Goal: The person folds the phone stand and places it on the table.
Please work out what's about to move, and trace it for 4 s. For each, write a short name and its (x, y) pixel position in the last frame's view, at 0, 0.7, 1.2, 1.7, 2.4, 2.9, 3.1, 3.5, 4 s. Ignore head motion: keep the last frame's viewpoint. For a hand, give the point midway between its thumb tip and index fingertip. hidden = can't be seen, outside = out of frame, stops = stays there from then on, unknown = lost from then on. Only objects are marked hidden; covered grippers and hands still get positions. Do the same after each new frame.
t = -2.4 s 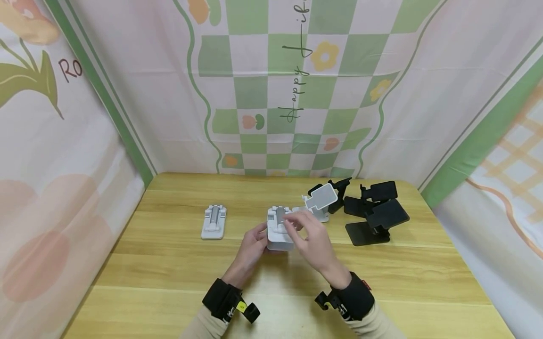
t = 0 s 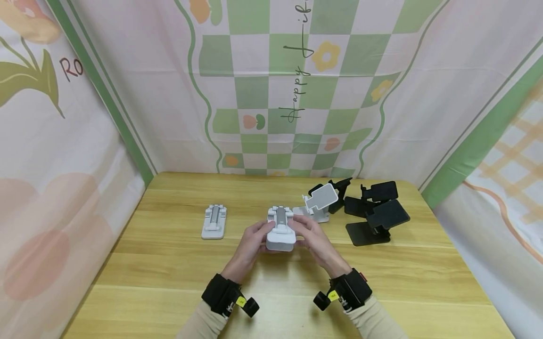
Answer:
white folding phone stand: (280, 229) (279, 230) (279, 231) (271, 227) (251, 223) (245, 220) stops
left hand: (283, 222) (282, 225) (281, 227) (270, 224) (257, 221) (259, 222) stops
right hand: (301, 220) (299, 223) (297, 224) (291, 221) (266, 219) (258, 217) (260, 217) stops

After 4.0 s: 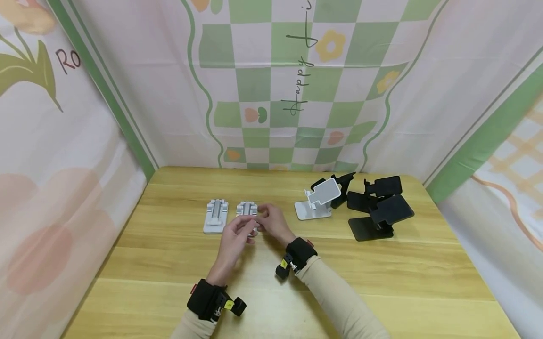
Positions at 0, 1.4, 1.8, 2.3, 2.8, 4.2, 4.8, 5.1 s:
white folding phone stand: (318, 200) (315, 200) (318, 200) (318, 200) (318, 199) (310, 200) (295, 207) (291, 214)
left hand: (263, 221) (267, 223) (267, 224) (269, 225) (270, 226) (274, 228) stops
right hand: (264, 214) (335, 183) (344, 187) (342, 191) (334, 193) (326, 193) (310, 200) (304, 206)

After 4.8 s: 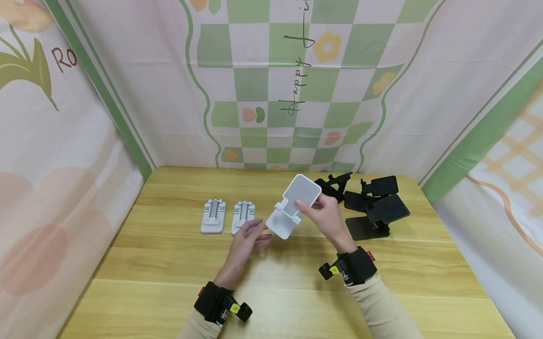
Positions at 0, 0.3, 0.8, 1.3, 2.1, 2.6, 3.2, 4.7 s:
white folding phone stand: (293, 206) (289, 213) (284, 224) (285, 227) (284, 223) (285, 224) (285, 226) (286, 229)
left hand: (272, 224) (275, 225) (279, 231) (282, 233) (283, 230) (283, 230) (283, 232) (286, 234)
right hand: (307, 199) (302, 206) (297, 216) (297, 219) (291, 216) (292, 216) stops

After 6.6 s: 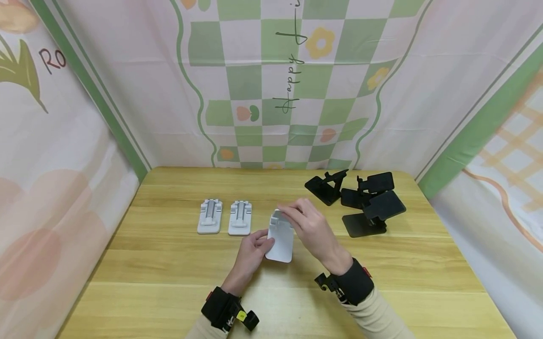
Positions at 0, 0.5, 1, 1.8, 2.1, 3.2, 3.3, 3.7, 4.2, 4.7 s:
white folding phone stand: (281, 234) (280, 236) (277, 234) (275, 230) (274, 230) (272, 228) stops
left hand: (282, 236) (282, 235) (281, 233) (274, 233) (272, 233) (271, 229) stops
right hand: (290, 213) (289, 217) (286, 224) (278, 235) (277, 237) (286, 221) (290, 216) (299, 208) (295, 208) (291, 215)

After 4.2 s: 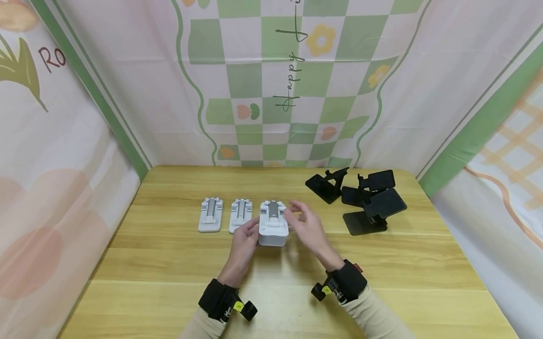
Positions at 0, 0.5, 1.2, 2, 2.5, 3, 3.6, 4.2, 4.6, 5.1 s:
left hand: (269, 224) (270, 225) (269, 217) (275, 219) (275, 218) (275, 220) (271, 220) (260, 218) (262, 219) (266, 223)
right hand: (296, 206) (292, 213) (292, 215) (292, 215) (292, 215) (291, 217) (291, 215) (287, 209) (284, 210) (283, 211)

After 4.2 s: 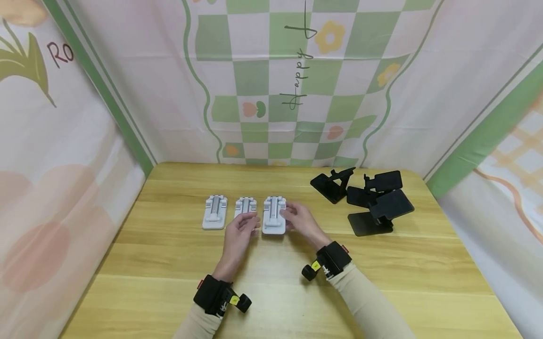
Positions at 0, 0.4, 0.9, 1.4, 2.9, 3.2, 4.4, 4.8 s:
black folding phone stand: (382, 213) (382, 213) (382, 213) (382, 213) (382, 212) (382, 212) (356, 209) (333, 202)
left hand: (265, 217) (266, 218) (270, 222) (274, 224) (274, 225) (275, 226) (282, 195) (290, 192)
right hand: (292, 208) (288, 209) (287, 210) (294, 209) (412, 196) (405, 201) (373, 196) (348, 191)

